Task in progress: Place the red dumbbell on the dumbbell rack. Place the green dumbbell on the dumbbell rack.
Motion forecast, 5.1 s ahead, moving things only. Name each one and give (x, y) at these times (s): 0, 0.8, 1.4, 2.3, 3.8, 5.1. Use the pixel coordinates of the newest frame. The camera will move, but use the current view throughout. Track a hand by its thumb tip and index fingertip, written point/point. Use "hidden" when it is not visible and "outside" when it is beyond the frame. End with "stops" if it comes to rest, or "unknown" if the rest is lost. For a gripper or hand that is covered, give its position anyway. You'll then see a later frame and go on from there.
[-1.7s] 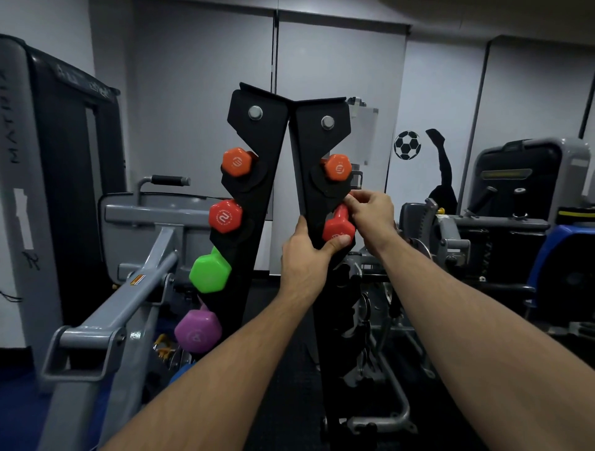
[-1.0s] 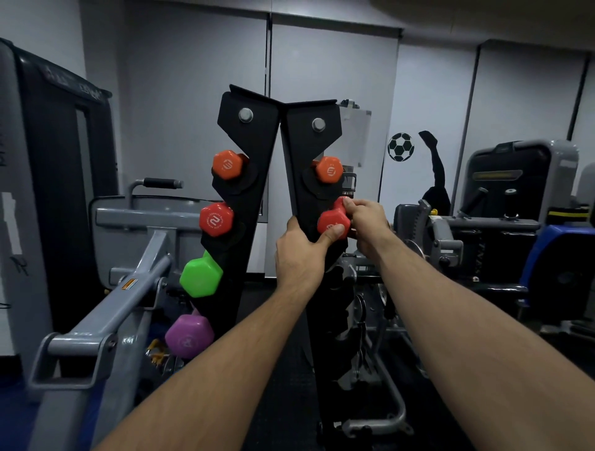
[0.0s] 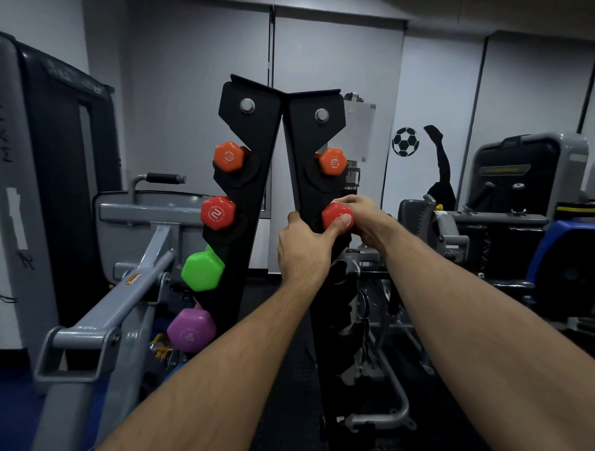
bright green dumbbell: hidden outside outside outside outside (347, 270)
left hand: (350, 213)/(310, 219) (328, 296)/(291, 271) outside outside outside/(288, 450) (360, 280)/(328, 256)
right hand: (330, 210)/(330, 208) (371, 264)/(370, 253) outside outside outside/(365, 433) (351, 236)/(349, 243)

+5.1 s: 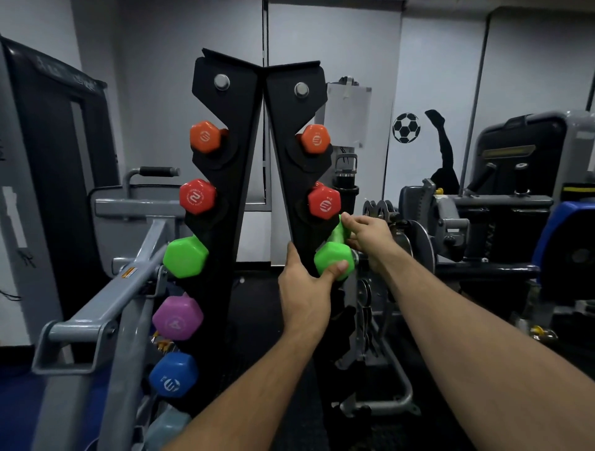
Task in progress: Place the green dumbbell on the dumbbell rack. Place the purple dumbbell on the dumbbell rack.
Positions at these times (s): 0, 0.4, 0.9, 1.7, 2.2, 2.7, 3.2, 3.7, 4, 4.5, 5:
purple dumbbell: outside outside outside outside outside outside outside outside outside (383, 401) (370, 295)
left hand: (347, 262)/(314, 239) (352, 254)/(304, 240) (315, 284)/(297, 258) outside outside outside outside outside outside (337, 439)/(328, 430) (323, 316)/(298, 268)
right hand: (341, 219)/(339, 226) (331, 238)/(329, 246) (352, 229)/(342, 236) outside outside outside outside outside outside (382, 397)/(382, 392) (365, 287)/(367, 292)

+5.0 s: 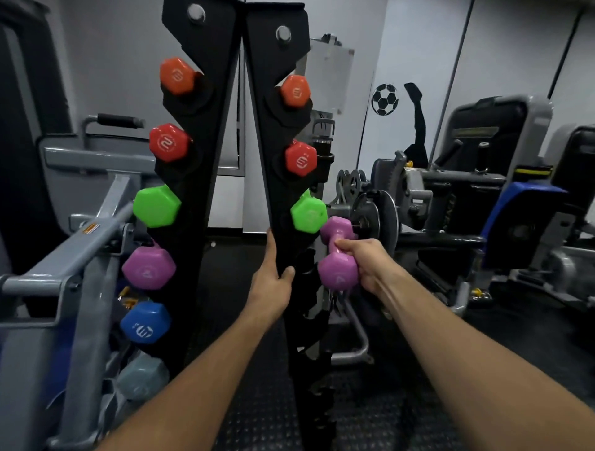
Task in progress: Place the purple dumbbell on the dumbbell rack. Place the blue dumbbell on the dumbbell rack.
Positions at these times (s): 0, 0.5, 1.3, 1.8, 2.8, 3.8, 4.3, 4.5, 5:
purple dumbbell: (337, 253) (318, 259) stops
blue dumbbell: outside outside outside outside outside outside outside outside (368, 338)
left hand: (293, 268)/(272, 224) (283, 268)/(272, 225) (280, 277)/(276, 228) (261, 345)/(247, 323) outside outside outside outside/(242, 446) (298, 311)/(279, 263)
right hand: (334, 245)/(335, 249) (325, 243)/(320, 236) (317, 246)/(313, 249) (334, 329)/(350, 314) outside outside outside outside (363, 327)/(362, 324)

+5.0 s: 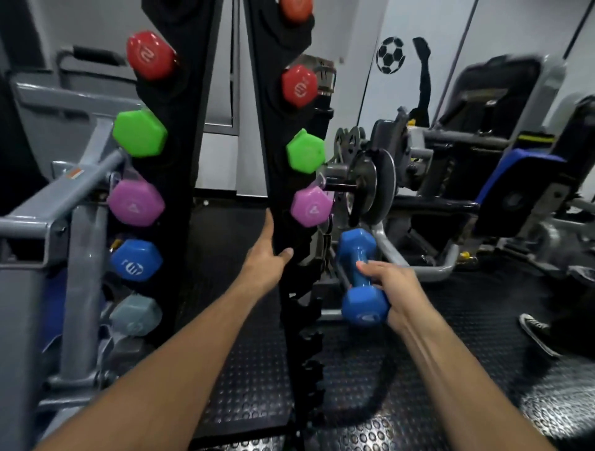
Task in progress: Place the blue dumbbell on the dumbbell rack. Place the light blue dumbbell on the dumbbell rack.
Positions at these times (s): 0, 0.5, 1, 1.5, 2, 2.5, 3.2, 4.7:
blue dumbbell: (361, 277) (328, 247) (308, 256) stops
light blue dumbbell: outside outside outside outside outside outside outside (252, 428)
left hand: (291, 253)/(273, 205) (281, 242)/(271, 201) (277, 245)/(274, 203) (278, 252)/(274, 209) (221, 359)/(223, 335) outside outside outside
right hand: (356, 269)/(354, 266) (319, 230)/(325, 230) (327, 217)/(318, 231) (332, 222)/(315, 233) (311, 357)/(315, 349) outside outside (257, 423)/(251, 426)

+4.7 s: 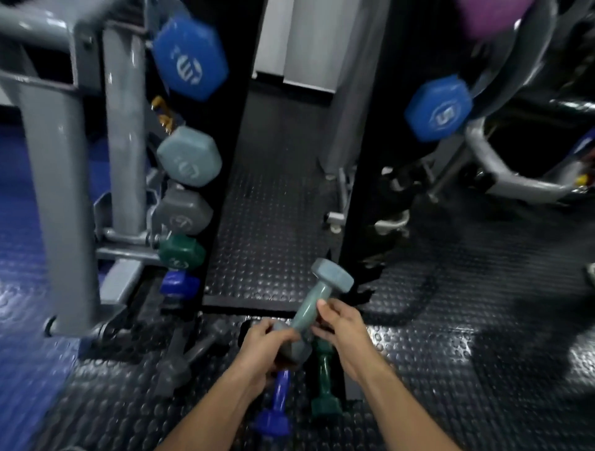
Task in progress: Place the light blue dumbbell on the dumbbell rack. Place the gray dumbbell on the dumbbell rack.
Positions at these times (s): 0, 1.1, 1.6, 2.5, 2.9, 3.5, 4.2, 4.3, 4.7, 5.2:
light blue dumbbell: (311, 308) (461, 168) (429, 172) (410, 184) stops
gray dumbbell: (195, 353) (195, 353) (195, 353) (195, 353) (195, 353) (195, 353) (196, 341) (197, 341) (200, 337) (238, 335)
left hand: (300, 338)/(292, 333) (390, 166)/(378, 108) (387, 166)/(376, 110) (383, 165)/(376, 121) (321, 234)/(305, 207) (209, 346)/(201, 333) (197, 377)/(178, 350) (195, 379)/(178, 351) (215, 355)/(193, 354) (245, 363)/(234, 359)
right hand: (319, 304)/(311, 306) (455, 148)/(446, 166) (417, 142)/(420, 142) (428, 157)/(420, 159) (401, 259)/(394, 255) (257, 351)/(255, 354) (239, 352)/(240, 350) (238, 353)/(238, 351) (223, 355)/(220, 355) (243, 328)/(239, 334)

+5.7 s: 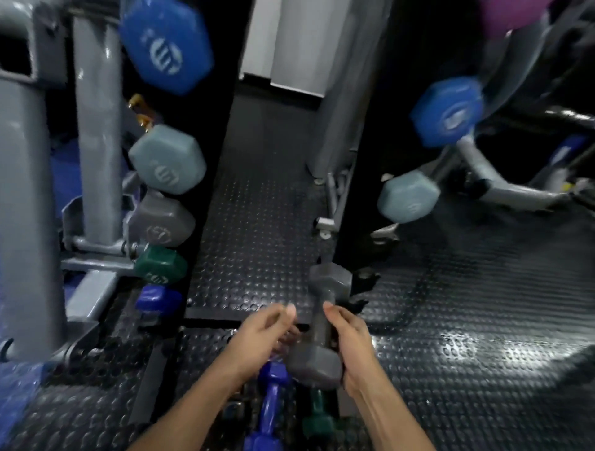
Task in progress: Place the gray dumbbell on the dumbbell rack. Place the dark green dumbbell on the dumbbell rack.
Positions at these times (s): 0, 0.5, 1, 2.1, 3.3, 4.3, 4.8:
gray dumbbell: (322, 325) (470, 293) (429, 224) (386, 244) (389, 248) stops
dark green dumbbell: (318, 409) (318, 409) (318, 409) (318, 409) (318, 391) (340, 363) (393, 344)
left hand: (294, 311)/(296, 322) (384, 162)/(377, 121) (382, 156)/(377, 125) (381, 158)/(372, 129) (328, 413)/(301, 404) (344, 403)/(334, 365) (403, 388)/(392, 351)
right hand: (321, 307)/(314, 316) (467, 268)/(453, 276) (422, 206)/(418, 210) (384, 219)/(380, 219) (306, 369)/(309, 344) (337, 339)/(343, 326) (397, 328)/(386, 331)

